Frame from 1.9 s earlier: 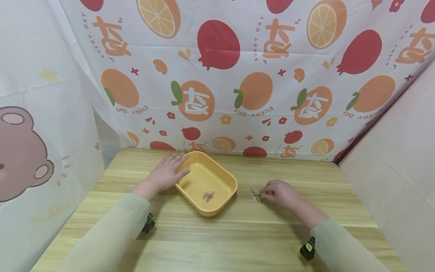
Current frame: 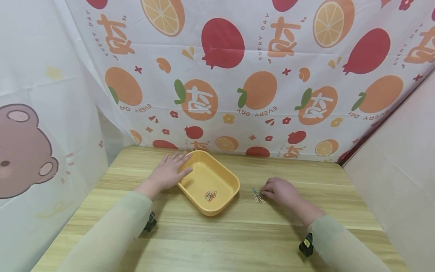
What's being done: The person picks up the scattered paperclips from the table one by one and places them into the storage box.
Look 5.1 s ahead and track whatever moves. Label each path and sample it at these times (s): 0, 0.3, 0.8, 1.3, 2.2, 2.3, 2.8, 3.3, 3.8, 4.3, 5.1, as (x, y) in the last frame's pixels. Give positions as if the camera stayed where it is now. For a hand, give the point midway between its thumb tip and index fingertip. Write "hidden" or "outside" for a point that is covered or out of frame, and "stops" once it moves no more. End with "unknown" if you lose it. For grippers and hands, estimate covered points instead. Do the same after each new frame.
green paperclip: (260, 195) (260, 190) (259, 179) (251, 177) (222, 187) (220, 190) (207, 195) stops
right hand: (250, 194) (251, 191) (249, 182) (242, 179) (215, 187) (213, 190) (202, 198) (198, 198) (203, 189) (216, 176) (255, 191)

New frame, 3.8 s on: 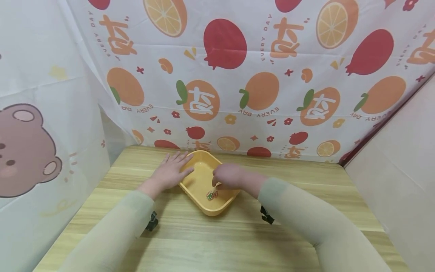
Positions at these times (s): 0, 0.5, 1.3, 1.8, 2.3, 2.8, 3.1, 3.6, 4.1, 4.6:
right hand: (204, 190) (217, 177) (257, 192) (256, 198) (254, 199) (254, 198) (254, 198) (255, 198) stops

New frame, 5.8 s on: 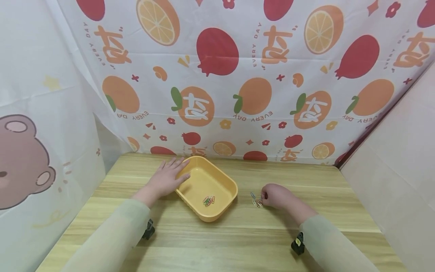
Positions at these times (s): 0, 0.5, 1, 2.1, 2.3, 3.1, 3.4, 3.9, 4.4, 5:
blue paperclip: hidden hidden hidden (264, 200) (264, 200) (265, 195) (263, 189) (254, 180) (236, 177) (218, 190)
right hand: (253, 202) (254, 203) (256, 204) (253, 204) (253, 204) (254, 197) (252, 191) (243, 182) (225, 178) (207, 191)

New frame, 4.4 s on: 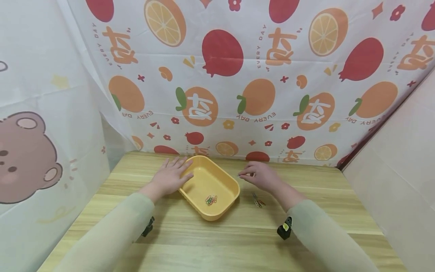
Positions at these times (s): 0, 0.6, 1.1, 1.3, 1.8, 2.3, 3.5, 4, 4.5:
blue paperclip: (239, 177) (221, 189) (214, 194) (213, 195) (208, 199) hidden hidden hidden hidden
right hand: (228, 178) (210, 191) (204, 196) (204, 197) (200, 202) (202, 195) (254, 198) (253, 204) (250, 205)

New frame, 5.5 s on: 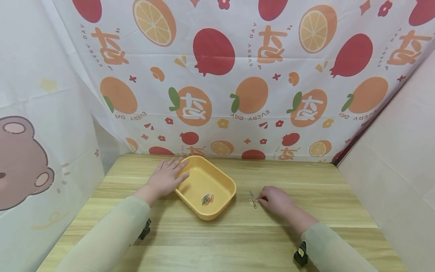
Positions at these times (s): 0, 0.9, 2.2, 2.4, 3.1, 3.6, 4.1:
red paperclip: (258, 200) (259, 195) (253, 179) (250, 176) (222, 181) (209, 195) (208, 197)
right hand: (247, 203) (249, 198) (241, 182) (238, 179) (210, 184) (200, 197) (199, 197)

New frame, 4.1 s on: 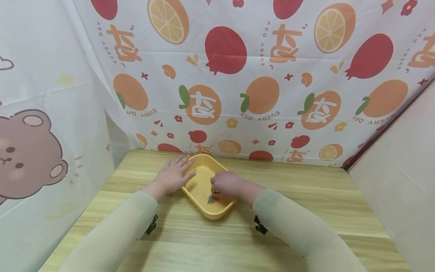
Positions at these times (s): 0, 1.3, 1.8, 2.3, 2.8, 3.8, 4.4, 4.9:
right hand: (205, 196) (244, 190) (254, 200) (254, 203) (255, 203) (257, 204) (254, 203) (253, 203)

